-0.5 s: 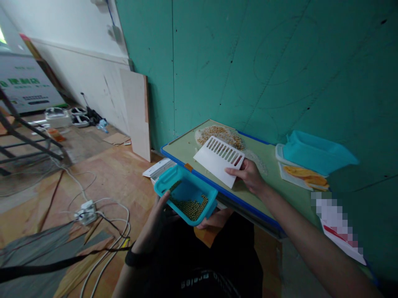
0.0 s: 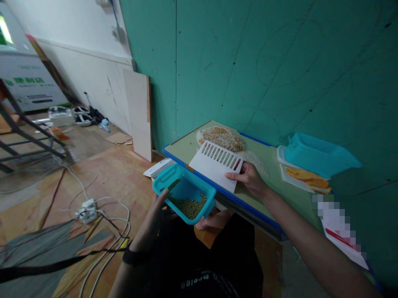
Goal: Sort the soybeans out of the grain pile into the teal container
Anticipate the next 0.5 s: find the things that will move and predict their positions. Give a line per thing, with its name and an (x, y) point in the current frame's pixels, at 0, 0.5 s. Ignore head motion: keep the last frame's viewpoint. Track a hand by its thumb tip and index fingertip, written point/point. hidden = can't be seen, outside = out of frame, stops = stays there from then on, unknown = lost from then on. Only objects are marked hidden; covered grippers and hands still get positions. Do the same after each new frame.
right hand: (225, 176)/(225, 169) (222, 177)/(221, 176)

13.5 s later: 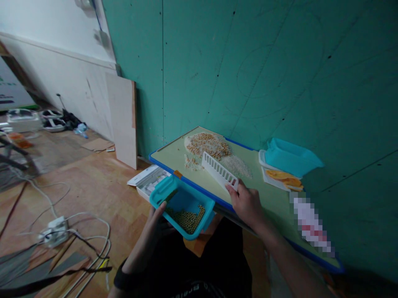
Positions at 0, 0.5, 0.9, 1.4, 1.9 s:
teal container with soybeans: (182, 206) (182, 206) (182, 206) (181, 206) (173, 202)
white slotted plastic scraper: (220, 172) (213, 164) (238, 167) (196, 144) (191, 146)
right hand: (228, 184)/(228, 183) (221, 176)/(221, 173) (243, 177)/(245, 179) (202, 150)/(204, 149) (198, 151)/(200, 147)

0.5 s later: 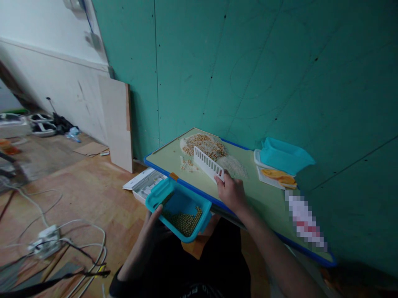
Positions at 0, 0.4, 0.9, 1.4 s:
teal container with soybeans: (179, 209) (179, 209) (178, 208) (169, 205)
white slotted plastic scraper: (209, 166) (233, 168) (192, 146) (186, 148)
right hand: (217, 177)/(217, 174) (239, 177)/(240, 179) (198, 152)/(200, 150) (194, 153)/(196, 148)

